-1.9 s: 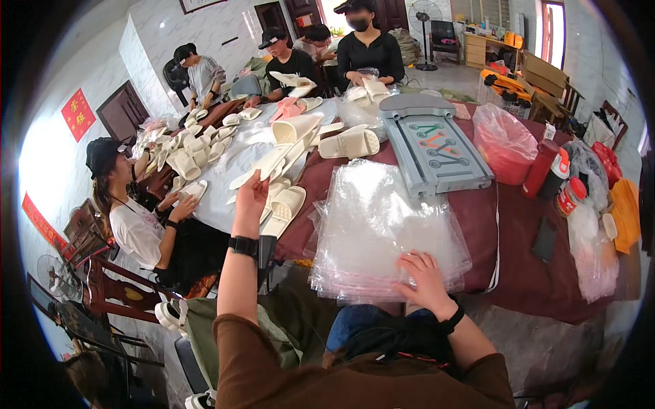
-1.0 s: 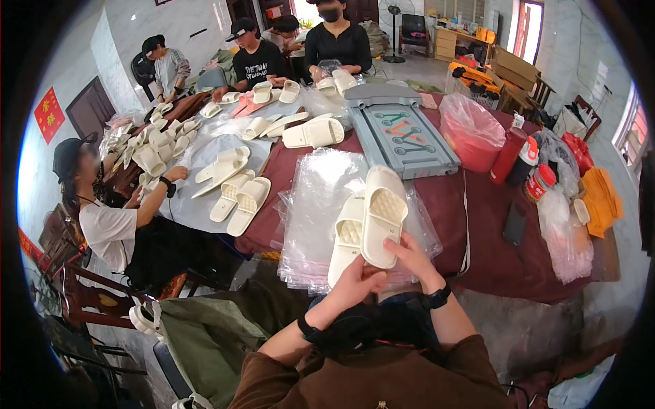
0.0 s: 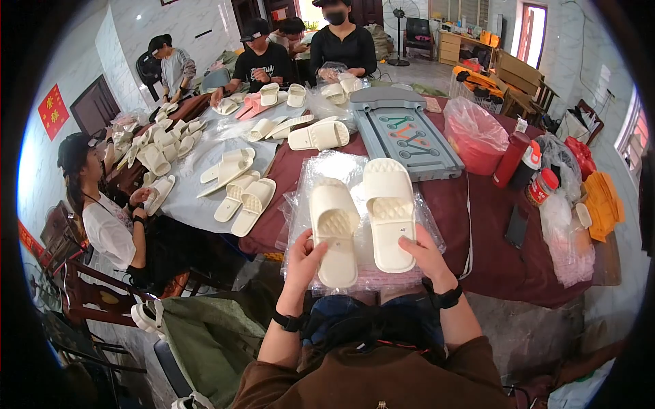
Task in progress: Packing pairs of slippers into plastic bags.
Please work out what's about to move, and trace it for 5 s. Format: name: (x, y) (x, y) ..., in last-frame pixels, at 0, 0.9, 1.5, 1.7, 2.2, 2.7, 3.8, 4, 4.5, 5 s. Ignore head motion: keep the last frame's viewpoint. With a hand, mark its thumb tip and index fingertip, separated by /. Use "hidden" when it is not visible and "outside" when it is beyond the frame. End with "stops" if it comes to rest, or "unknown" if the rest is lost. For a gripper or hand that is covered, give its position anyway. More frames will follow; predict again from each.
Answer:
cream slide slipper: (390, 215) (377, 216) (438, 232) (450, 237) (410, 258) (415, 267) (406, 245) (402, 242) (382, 209) (368, 214)
cream slide slipper: (335, 232) (340, 226) (412, 246) (425, 254) (382, 296) (388, 306) (378, 279) (376, 285) (337, 221) (332, 225)
clear plastic bag: (358, 217) (358, 217) (344, 220) (347, 224) (341, 215) (351, 218) (347, 224) (349, 224) (355, 226) (354, 234)
left hand: (326, 243)/(322, 230) (338, 252)/(323, 241) (351, 268)/(356, 243) (346, 281)/(351, 260) (360, 243)/(356, 218) (352, 247)/(357, 232) (358, 254)/(371, 234) (369, 262)/(385, 242) (381, 281)/(404, 264) (321, 279)/(327, 252)
right hand: (399, 239)/(396, 221) (353, 219)/(365, 224) (429, 240)/(436, 255) (441, 250)/(443, 259) (409, 287)/(410, 278) (409, 298)/(416, 295) (391, 271)/(401, 273) (387, 267)/(398, 269) (361, 227)/(369, 232) (362, 269)/(358, 252)

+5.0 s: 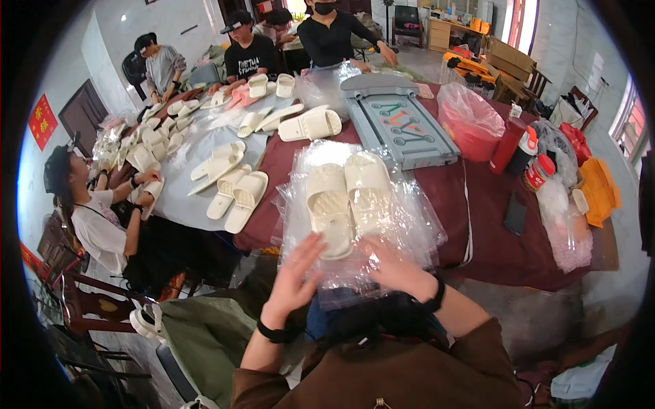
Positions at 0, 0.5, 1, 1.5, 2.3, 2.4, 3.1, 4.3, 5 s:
cream slide slipper: (369, 196) (369, 196) (369, 196) (369, 196) (369, 196) (369, 196) (384, 202) (194, 312) (234, 349)
cream slide slipper: (330, 210) (330, 210) (330, 210) (330, 210) (330, 210) (330, 210) (331, 215) (180, 311) (217, 349)
clear plastic bag: (353, 225) (357, 225) (354, 222) (350, 222) (350, 218) (350, 217) (349, 210) (187, 313) (226, 349)
left hand: (321, 273)/(326, 244) (316, 277)/(323, 265) (301, 264)/(305, 265) (305, 258)/(310, 262) (303, 251)/(303, 247) (308, 249)/(308, 244) (317, 253)/(327, 240) (182, 327)/(169, 319) (249, 355)/(242, 359)
right hand: (362, 261)/(357, 243) (427, 244)/(416, 238) (418, 247)/(423, 250) (405, 244)/(403, 235) (367, 261)/(362, 242) (367, 261)/(363, 242) (379, 240)/(397, 210) (372, 270)/(372, 245) (374, 269)/(372, 244)

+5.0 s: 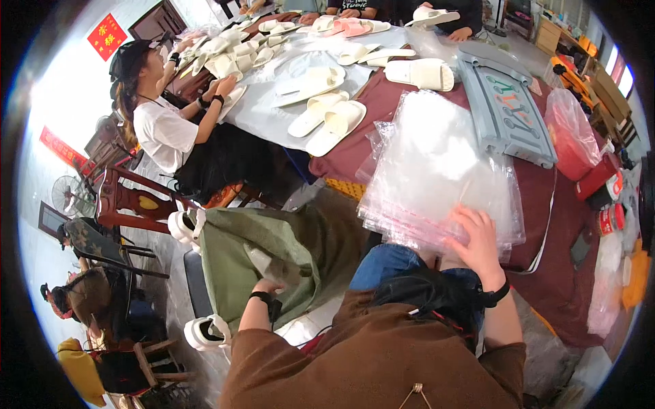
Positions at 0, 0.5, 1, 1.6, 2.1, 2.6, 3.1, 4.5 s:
cream slide slipper: (337, 127) (337, 127) (322, 106) (375, 57) (488, 191) (482, 183) (485, 185) (545, 248)
cream slide slipper: (317, 113) (317, 113) (346, 108) (432, 125) (446, 147) (442, 145) (443, 178) (529, 247)
left hand: (290, 278)/(281, 279) (336, 165)/(328, 134) (305, 132)/(305, 126) (344, 106)/(345, 92) (457, 225)/(469, 202) (431, 175)/(417, 160) (433, 211)/(426, 224) (424, 236)/(433, 216)
right hand: (454, 243)/(463, 219) (453, 243)/(462, 221) (452, 243)/(462, 220) (451, 243)/(460, 220) (469, 232)/(466, 224) (470, 219)/(469, 219) (483, 215)/(487, 224) (532, 246)/(526, 246)

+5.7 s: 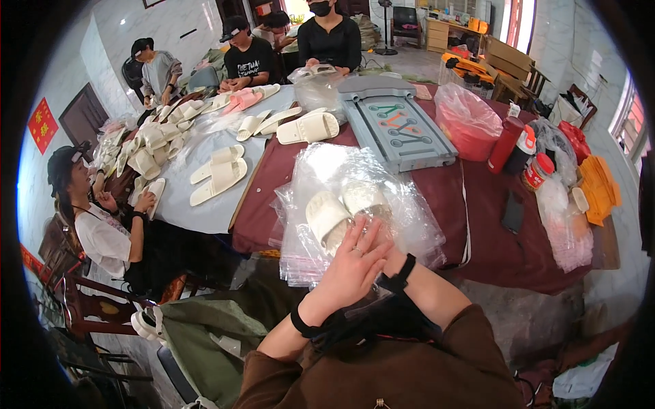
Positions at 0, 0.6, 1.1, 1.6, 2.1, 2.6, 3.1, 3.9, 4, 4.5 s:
cream slide slipper: (368, 213) (336, 209) (336, 209) (336, 209) (336, 209) (336, 209) (336, 209) (336, 209) (336, 209) (357, 227)
cream slide slipper: (332, 225) (305, 219) (305, 219) (305, 219) (305, 219) (305, 219) (305, 219) (305, 219) (305, 219) (320, 236)
clear plastic bag: (353, 220) (342, 231) (353, 231) (343, 238) (344, 229) (340, 228) stops
left hand: (381, 261)/(391, 241) (320, 276)/(325, 247) (311, 280)/(317, 269) (293, 277)/(293, 269) (289, 267)/(292, 270) (292, 259)/(283, 247) (341, 257)/(333, 233) (313, 253)/(289, 238) (313, 254)/(287, 241) (313, 253)/(309, 241)
right hand: (348, 237)/(350, 222) (353, 250)/(350, 226) (424, 230)/(408, 220) (409, 256)/(398, 250) (405, 241)/(407, 244) (396, 226)/(402, 229) (377, 232)/(379, 211) (362, 245)/(361, 226) stops

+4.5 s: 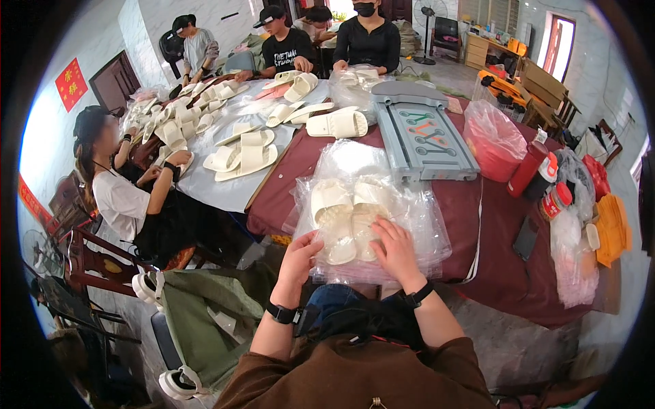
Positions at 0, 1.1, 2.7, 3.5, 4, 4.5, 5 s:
cream slide slipper: (370, 217) (384, 203) (248, 317) hidden hidden hidden hidden
cream slide slipper: (334, 220) (343, 214) (230, 323) hidden hidden hidden hidden
clear plastic bag: (351, 222) (355, 217) (244, 323) hidden hidden hidden hidden
green woven sack: (217, 317) (217, 317) (217, 317) (220, 302) (203, 325) (229, 296) (215, 314)
left hand: (324, 243)/(323, 232) (333, 248)/(334, 233) (270, 323)/(268, 321) (241, 269)/(239, 259) (241, 284)/(242, 275) (259, 307)/(263, 292) (336, 148)/(326, 140)
right hand: (373, 244)/(376, 226) (377, 240)/(409, 207) (385, 257)/(392, 233) (384, 255)/(392, 232) (367, 258)/(375, 234) (378, 258)/(388, 234) (378, 265)/(388, 239)

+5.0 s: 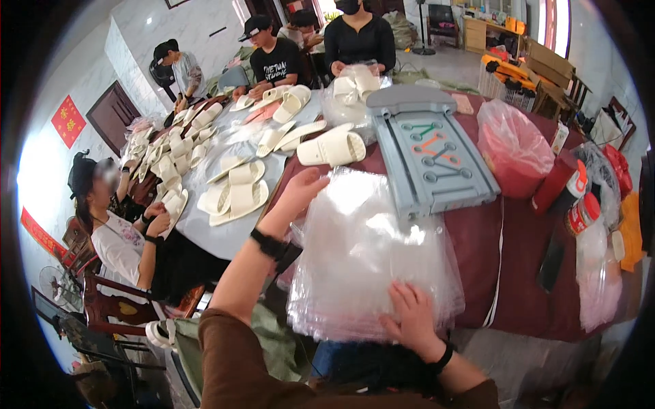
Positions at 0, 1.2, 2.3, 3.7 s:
cream slide slipper: (332, 150) (299, 194) (350, 262) (453, 302)
cream slide slipper: (336, 132) (354, 304) (404, 262) hidden
left hand: (326, 185)/(315, 173) (298, 219)/(290, 181) (358, 283)/(355, 262) (363, 313)/(372, 292)
right hand: (382, 317)/(392, 289) (370, 344)/(390, 290) (406, 256)/(418, 233) (466, 299)/(462, 291)

